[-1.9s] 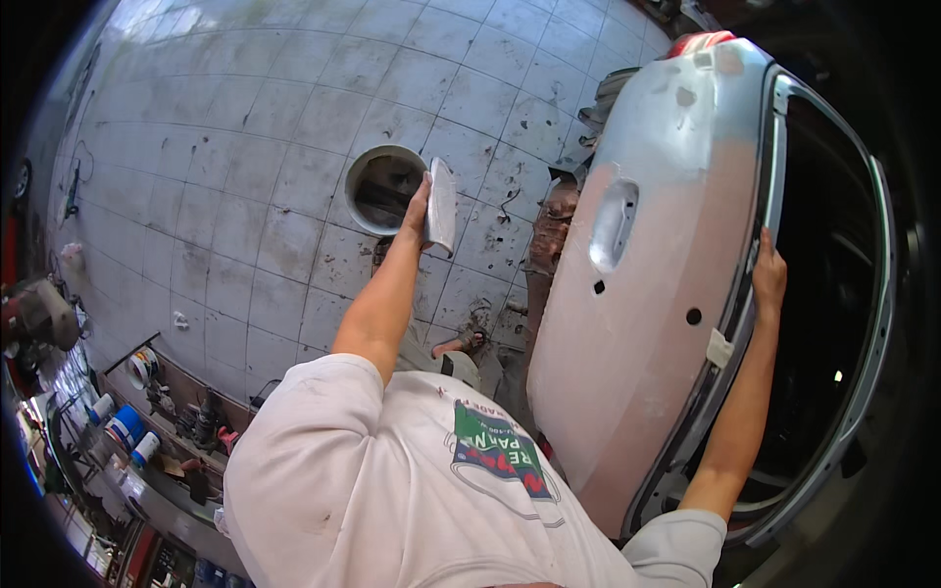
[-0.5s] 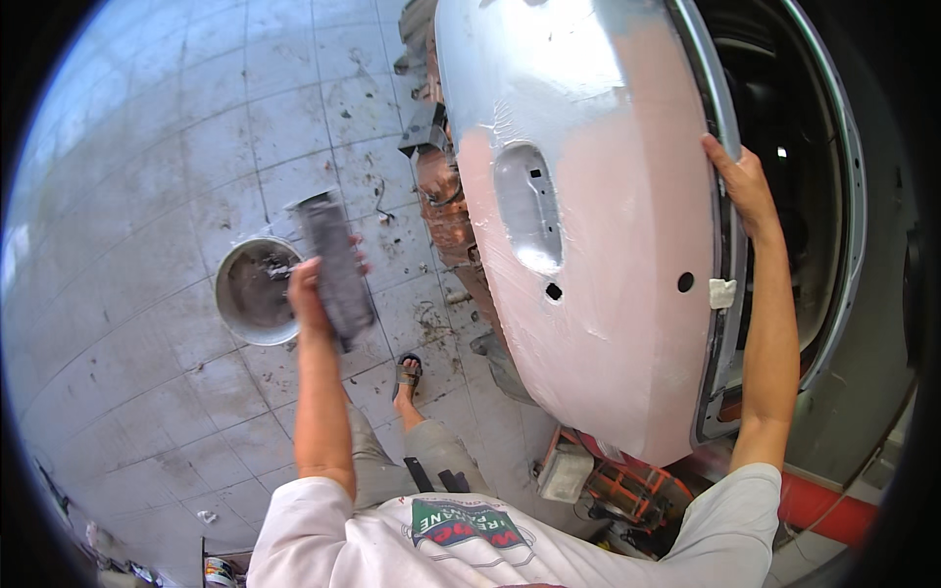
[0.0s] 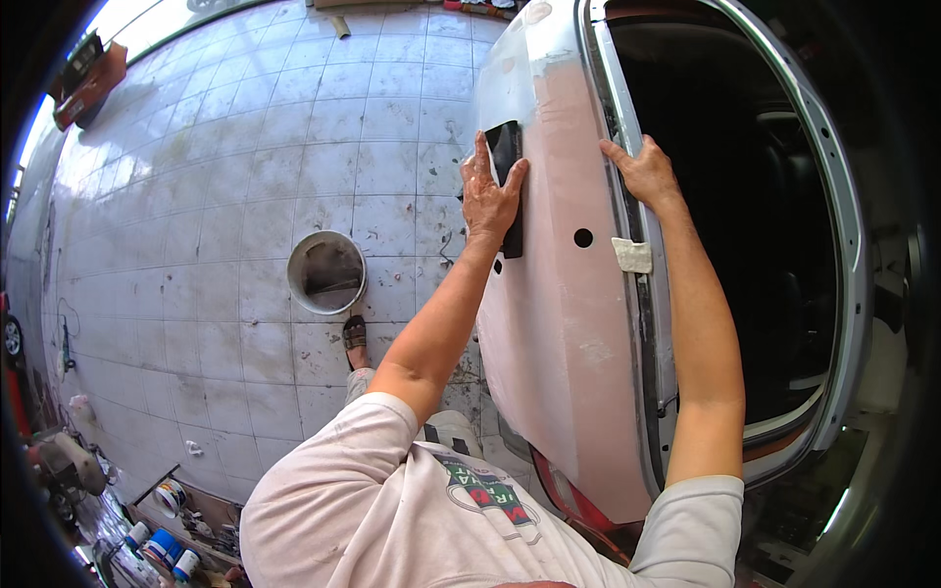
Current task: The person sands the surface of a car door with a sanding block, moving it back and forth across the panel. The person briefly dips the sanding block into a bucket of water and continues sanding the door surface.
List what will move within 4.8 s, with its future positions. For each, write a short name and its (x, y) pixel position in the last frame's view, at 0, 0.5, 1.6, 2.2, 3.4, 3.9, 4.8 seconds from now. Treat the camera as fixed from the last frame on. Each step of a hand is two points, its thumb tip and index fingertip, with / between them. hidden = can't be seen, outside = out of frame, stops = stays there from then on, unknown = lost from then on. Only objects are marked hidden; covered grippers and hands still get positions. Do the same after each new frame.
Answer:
black sandpaper sheet: (507, 184) (491, 190) (509, 270) (490, 187) (529, 228) (525, 241) (496, 277)
white sanding block: (501, 184) (482, 194) (505, 270) (485, 189) (522, 229) (518, 243) (491, 278)
left hand: (521, 163)/(473, 137) (512, 182)/(481, 161) (515, 243)/(500, 220) (500, 177)/(481, 155) (535, 206)/(516, 177) (533, 229)/(505, 201) (518, 268)/(496, 243)
right hand: (596, 139)/(627, 145) (586, 136)/(619, 137) (598, 140)/(628, 144) (582, 128)/(612, 131) (598, 138)/(630, 137) (596, 133)/(630, 129) (609, 301)/(627, 279)

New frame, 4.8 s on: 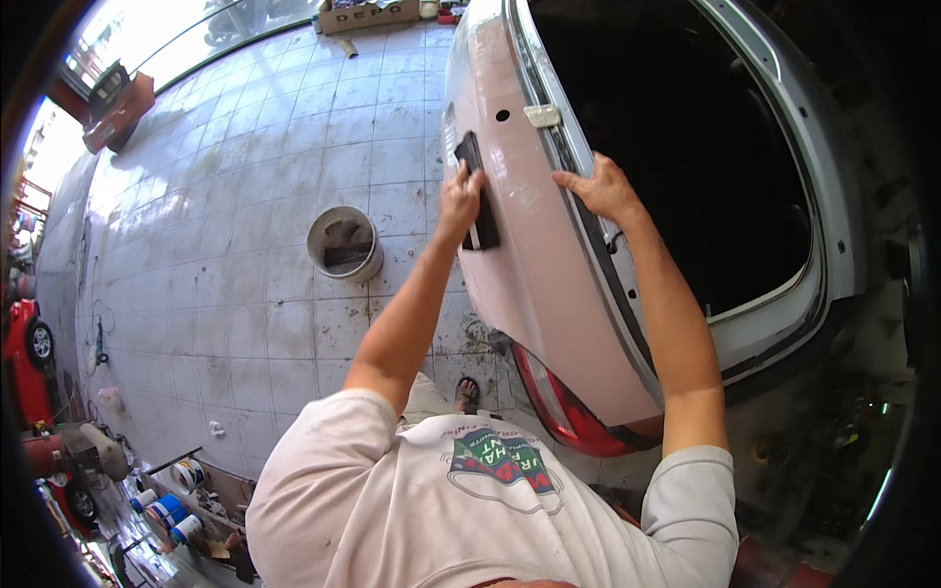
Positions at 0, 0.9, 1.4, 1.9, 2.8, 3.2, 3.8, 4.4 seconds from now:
black sandpaper sheet: (476, 191) (501, 280) (483, 283) (489, 293) (473, 239) (481, 223) (459, 187) (468, 187)
white sanding block: (472, 193) (495, 281) (478, 287) (485, 296) (470, 241) (476, 231) (458, 193) (467, 193)
left hand: (491, 177)/(477, 167) (499, 267)/(477, 249) (496, 269)/(474, 259) (499, 276)/(478, 267) (484, 239)/(465, 225) (491, 231)/(473, 214) (471, 193)/(456, 185) (482, 201)/(466, 188)
right hand: (564, 182)/(587, 175) (555, 166)/(586, 157) (556, 165)/(583, 159) (553, 163)/(580, 150) (566, 166)/(589, 155) (588, 165)/(607, 159) (597, 159)/(611, 154) (594, 167)/(610, 160)

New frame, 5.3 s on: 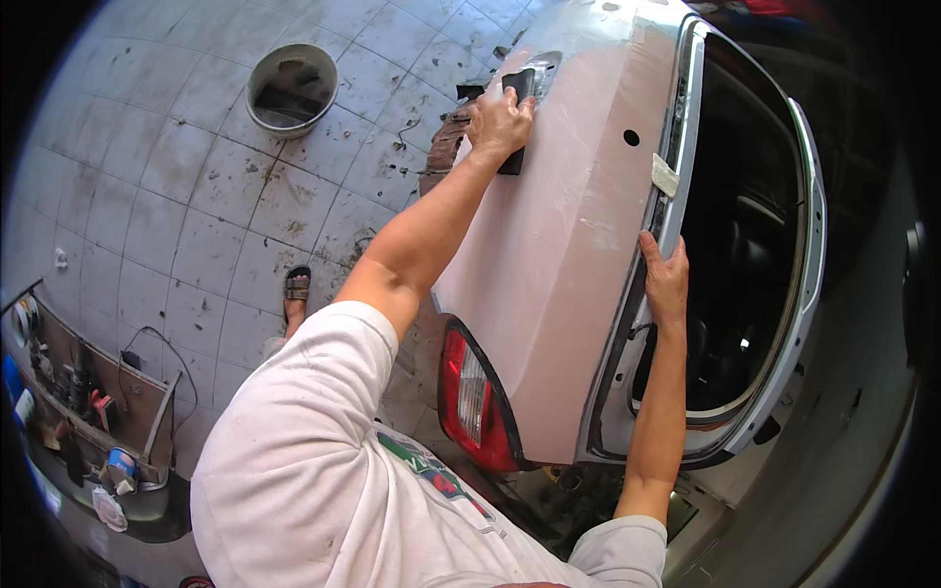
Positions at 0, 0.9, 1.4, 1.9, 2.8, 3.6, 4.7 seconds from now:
black sandpaper sheet: (515, 121) (528, 198) (536, 175) (516, 166) (505, 263) (510, 321) (484, 241)
white sanding block: (510, 121) (524, 196) (532, 173) (511, 164) (501, 263) (503, 322) (478, 244)
left hand: (530, 111)/(509, 94) (541, 192)/(544, 165) (553, 173)/(553, 143) (534, 173)/(535, 154) (510, 261)/(511, 235) (512, 333)/(515, 296) (480, 276)/(487, 237)
right hand: (647, 231)/(651, 230) (630, 219)/(638, 219) (631, 219)/(654, 217) (633, 220)/(649, 218) (629, 199)/(647, 200) (639, 208)/(652, 209) (651, 235)/(655, 235)

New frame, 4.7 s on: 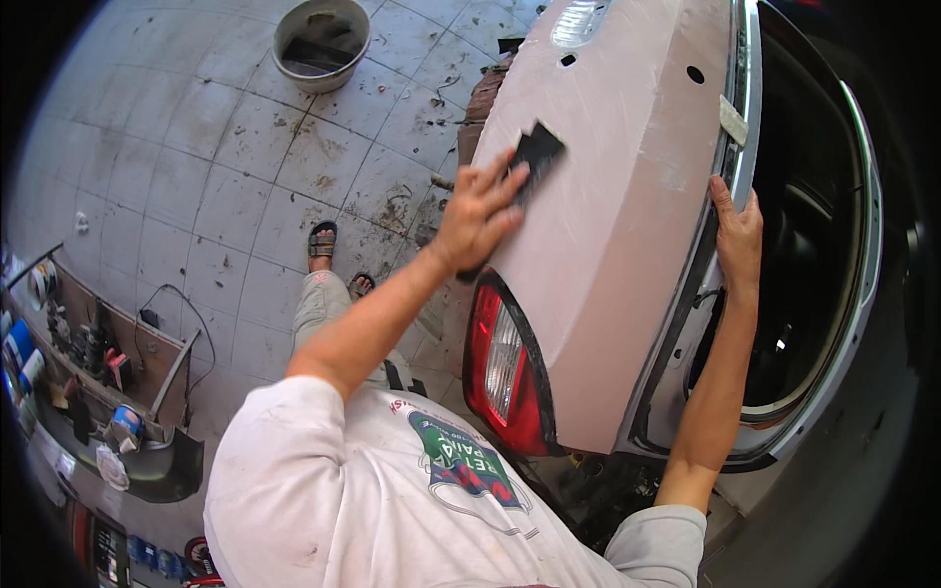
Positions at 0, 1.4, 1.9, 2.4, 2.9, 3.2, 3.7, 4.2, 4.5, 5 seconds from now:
black sandpaper sheet: (522, 176) (549, 142) (547, 128) (594, 89) (619, 35) (592, 111) (596, 111) (520, 14) (425, 67) (325, 186)
white sanding block: (515, 179) (545, 140) (545, 125) (592, 86) (617, 32) (590, 108) (594, 108) (520, 14) (425, 64) (325, 186)
left hand: (517, 218)/(525, 172) (564, 134)/(566, 124) (572, 107)/(570, 80) (614, 68)/(610, 47) (637, 38)/(627, 18) (613, 99)/(610, 66) (616, 96)/(610, 62) outside/(547, 7) (423, 40)/(434, 46) (312, 94)/(309, 101)
right hand: (717, 176)/(718, 181) (684, 171)/(708, 176) (683, 163)/(703, 168) (687, 179)/(707, 195) (687, 179)/(708, 194) (691, 179)/(708, 195) (684, 174)/(705, 189) (717, 167)/(748, 170) (421, 81)/(471, 95) (300, 199)/(347, 206)

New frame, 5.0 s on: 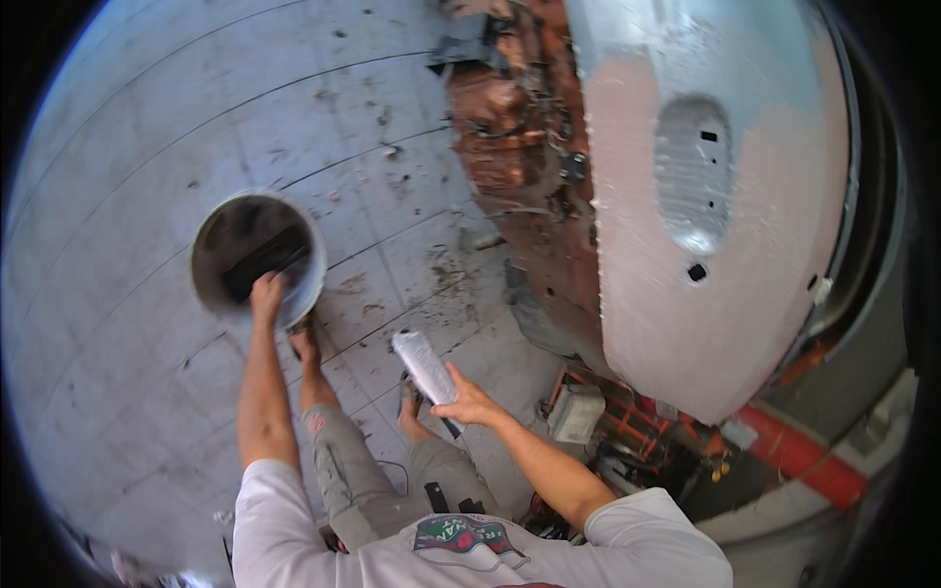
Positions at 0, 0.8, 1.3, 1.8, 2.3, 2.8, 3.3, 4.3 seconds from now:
black sandpaper sheet: (425, 372) (478, 416) (512, 438) (506, 369) (299, 289) (265, 266) (259, 275) (259, 325)
white sanding block: (425, 372) (478, 416) (512, 438) (506, 369) (299, 289) (277, 282) (259, 275) (259, 325)
left hand: (281, 279)/(282, 282) (748, 243)/(742, 189) (770, 169)/(784, 136) (603, 343)/(621, 301) (302, 288)/(305, 284) (275, 268)/(246, 255) (244, 255)/(270, 254) (231, 339)/(268, 297)
right hand: (434, 414)/(451, 362) (484, 451)/(499, 405) (511, 464)/(526, 433) (503, 398)/(509, 368) (322, 336)/(328, 291) (296, 287)/(288, 264) (302, 261)/(307, 260) (279, 264)/(293, 275)

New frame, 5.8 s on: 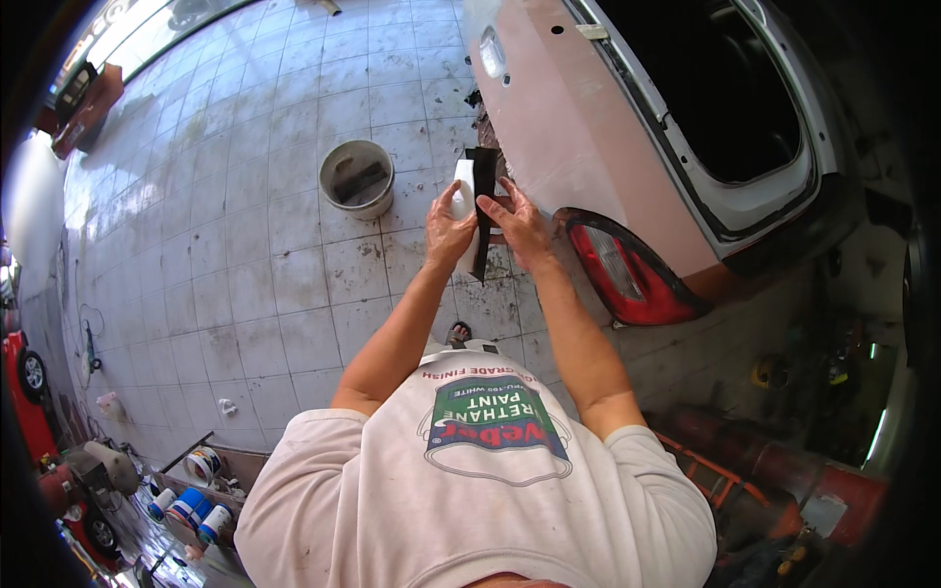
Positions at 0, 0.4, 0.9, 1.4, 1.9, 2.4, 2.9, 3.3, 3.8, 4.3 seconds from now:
black sandpaper sheet: (484, 206) (486, 215) (471, 227) (499, 209) (496, 217) (519, 169) (538, 161) (562, 165) (552, 152) (525, 157)
white sanding block: (463, 191) (418, 220) (428, 214) (494, 193) (499, 202) (524, 146) (540, 142) (557, 148) (547, 139) (515, 141)
left hand: (482, 207)/(456, 181) (408, 206)/(429, 204) (416, 202)/(445, 205) (498, 212)/(487, 183) (497, 230)/(499, 197) (532, 155)/(515, 142) (549, 145)/(525, 132) (565, 145)/(544, 134) (551, 149)/(532, 136) (533, 145)/(517, 136)
right hand: (484, 201)/(493, 176) (511, 199)/(508, 196) (507, 194)/(503, 205) (506, 183)/(494, 185) (487, 196)/(504, 175) (599, 89)/(626, 52) (600, 52)/(608, 61) (611, 54)/(623, 63) (616, 46)/(630, 57) (613, 44)/(630, 56)

